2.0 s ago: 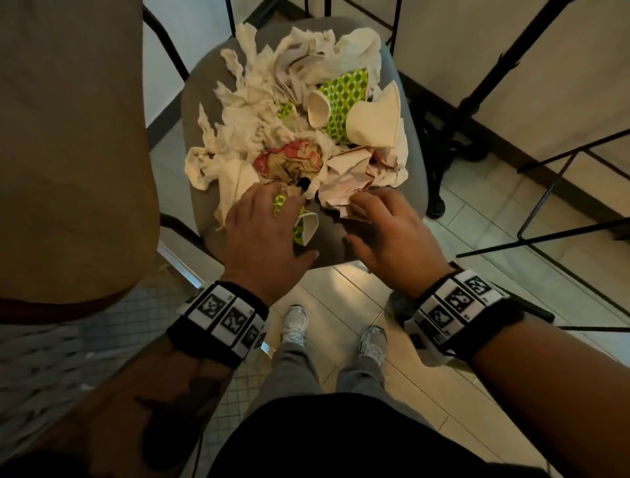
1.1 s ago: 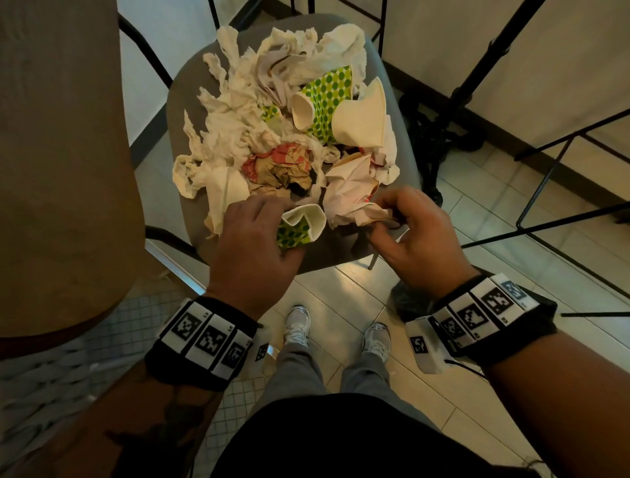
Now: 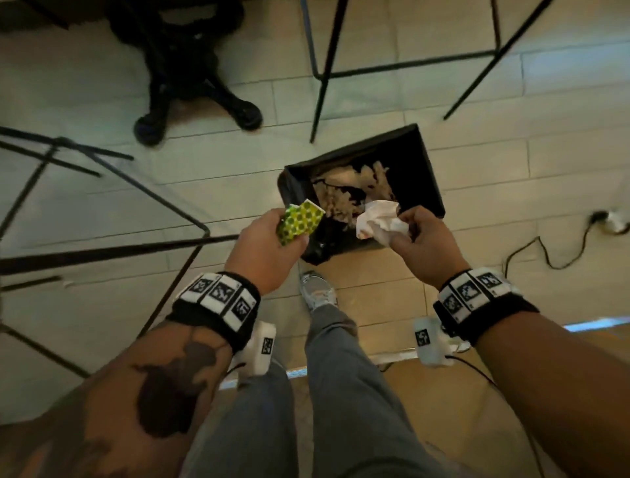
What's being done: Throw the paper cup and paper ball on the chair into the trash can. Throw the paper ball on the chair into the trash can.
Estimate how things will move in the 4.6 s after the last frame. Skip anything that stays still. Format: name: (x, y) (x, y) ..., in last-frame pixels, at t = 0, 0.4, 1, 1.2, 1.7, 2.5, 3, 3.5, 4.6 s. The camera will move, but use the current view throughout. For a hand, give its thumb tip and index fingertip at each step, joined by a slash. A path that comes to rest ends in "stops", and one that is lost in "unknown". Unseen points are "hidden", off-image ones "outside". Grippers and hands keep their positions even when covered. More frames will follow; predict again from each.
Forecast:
small crushed green patterned cup: (300, 221) (329, 206) stops
crumpled pinkish-white paper ball: (380, 222) (370, 215) (357, 206) stops
crushed white paper cup: outside outside outside outside outside outside outside outside (319, 165)
left hand: (306, 234)/(292, 214) (334, 215)/(324, 215) (329, 230)/(311, 212) (297, 252)/(292, 241) outside outside outside outside unknown
right hand: (387, 234)/(398, 221) (377, 216)/(384, 211) (362, 222)/(367, 215) (349, 241)/(352, 236) (102, 379)/(68, 380) outside outside outside (296, 196)/(303, 153)

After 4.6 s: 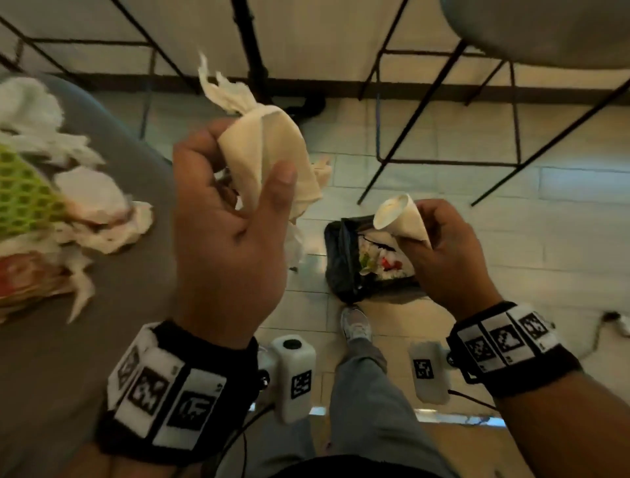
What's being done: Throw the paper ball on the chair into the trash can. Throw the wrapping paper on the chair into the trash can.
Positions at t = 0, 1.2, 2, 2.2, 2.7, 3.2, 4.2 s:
flattened white cup with tissue: (271, 158) (380, 253) hidden hidden hidden hidden hidden
crushed white paper cup: (402, 219) (414, 260) hidden hidden hidden hidden hidden
crumpled brown and red wrapper: (25, 279) (25, 279) (25, 279) (25, 279) (25, 279) (46, 265) outside
white wrapper with red print: (98, 205) (98, 205) (98, 205) (98, 205) (98, 205) (98, 208) (139, 204)
left hand: (279, 166)/(240, 140) (388, 256)/(361, 243) (293, 314)/(291, 299) (172, 373)/(172, 348) (21, 315)/outside (55, 278)/(6, 254) (1, 325)/outside
right hand: (394, 232)/(405, 210) (406, 262)/(415, 263) (340, 267)/(336, 258) (254, 262)/(246, 249) (78, 264)/(39, 169) (93, 234)/(55, 197) (123, 240)/(95, 193)

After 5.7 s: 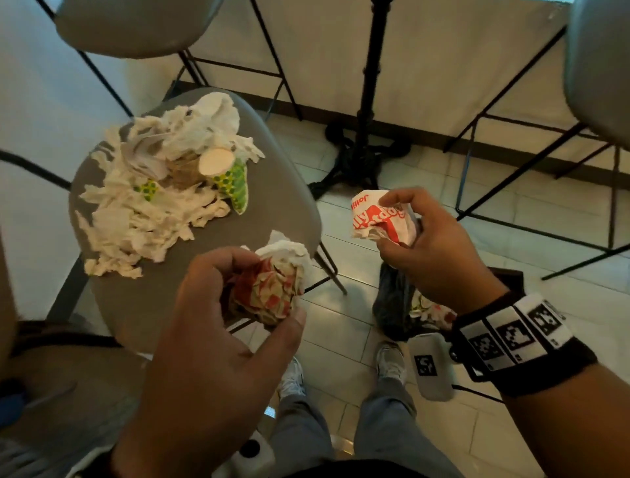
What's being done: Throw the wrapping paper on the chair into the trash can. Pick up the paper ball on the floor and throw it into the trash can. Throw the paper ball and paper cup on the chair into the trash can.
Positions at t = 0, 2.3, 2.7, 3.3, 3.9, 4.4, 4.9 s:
crumpled brown and red wrapper: (268, 286) (438, 320) stops
white wrapper with red print: (382, 218) (457, 289) (457, 289) (457, 289) (457, 289) hidden hidden
long white tissue strip: hidden (340, 302) hidden hidden hidden (457, 286) hidden

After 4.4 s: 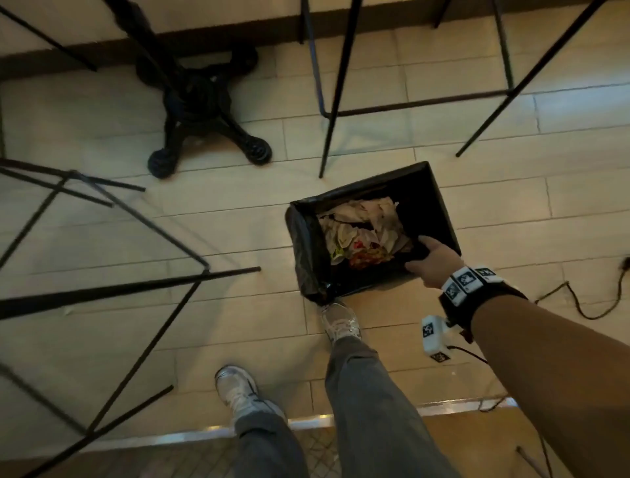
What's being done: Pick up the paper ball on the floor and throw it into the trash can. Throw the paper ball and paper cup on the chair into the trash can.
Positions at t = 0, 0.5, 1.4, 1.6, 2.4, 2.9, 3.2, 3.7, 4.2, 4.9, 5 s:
white tissue wad: hidden outside outside outside outside outside (24, 283) (349, 241) (342, 243) (348, 237) (348, 237)
large green patterned paper cup: hidden outside outside outside outside outside (266, 191) (436, 239) (394, 246) (386, 230) (386, 230)

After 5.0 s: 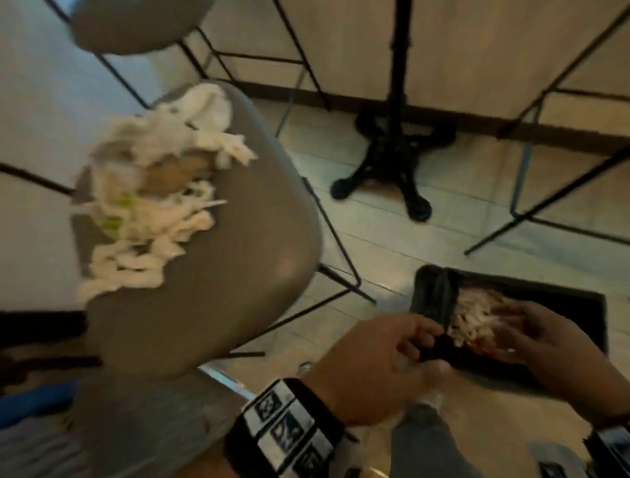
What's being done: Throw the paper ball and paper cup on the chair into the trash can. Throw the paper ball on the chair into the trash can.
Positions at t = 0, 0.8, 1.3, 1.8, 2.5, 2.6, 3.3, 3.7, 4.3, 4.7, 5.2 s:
twisted white tissue: (123, 269) (123, 269) (124, 285) (176, 289) (171, 301) (168, 303) (98, 279) (329, 266) (502, 332) (483, 335) (492, 333)
brown paper ball with white tissue: (175, 172) (172, 175) (187, 178) (186, 164) (209, 190) (205, 184) (246, 162) (598, 233) (592, 339) (535, 352) (504, 332)
folded white paper napkin: (116, 177) (116, 177) (116, 177) (126, 163) (161, 196) (160, 233) stops
left hand: (451, 362)/(447, 329) (154, 247)/(95, 222) (166, 248)/(140, 237) (105, 252)/(93, 257) (112, 271)/(101, 275) (109, 270)/(95, 274) (36, 258)/(10, 268) (308, 229)/(301, 242) (502, 309)/(503, 309) (495, 328)/(475, 317) (501, 328)/(472, 310)
right hand: (493, 325)/(493, 320) (158, 172)/(145, 107) (177, 204)/(154, 154) (144, 191)/(150, 168) (177, 220)/(176, 169) (165, 210)/(174, 174) (202, 199)/(213, 163) (534, 255)/(568, 219) (588, 340)/(590, 335) (537, 344)/(545, 351) (530, 347)/(539, 343)

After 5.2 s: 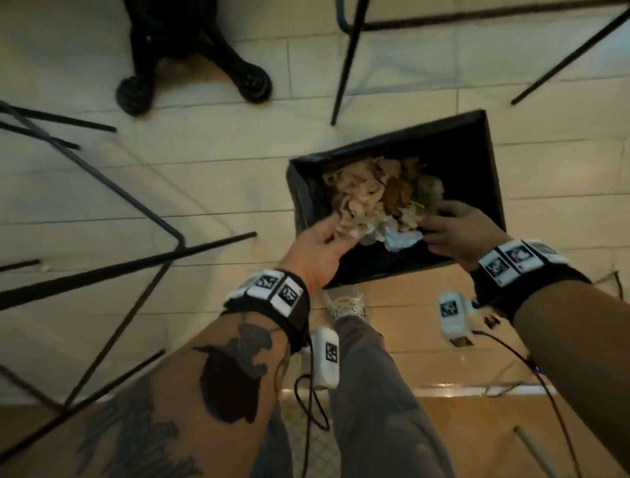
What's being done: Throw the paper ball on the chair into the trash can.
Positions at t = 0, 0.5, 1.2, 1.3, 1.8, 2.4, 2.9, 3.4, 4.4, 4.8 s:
folded white paper napkin: hidden hidden hidden hidden hidden hidden hidden hidden (283, 217) (379, 211)
long crumpled white tissue: hidden hidden hidden outside hidden hidden hidden hidden (519, 209) (446, 226)

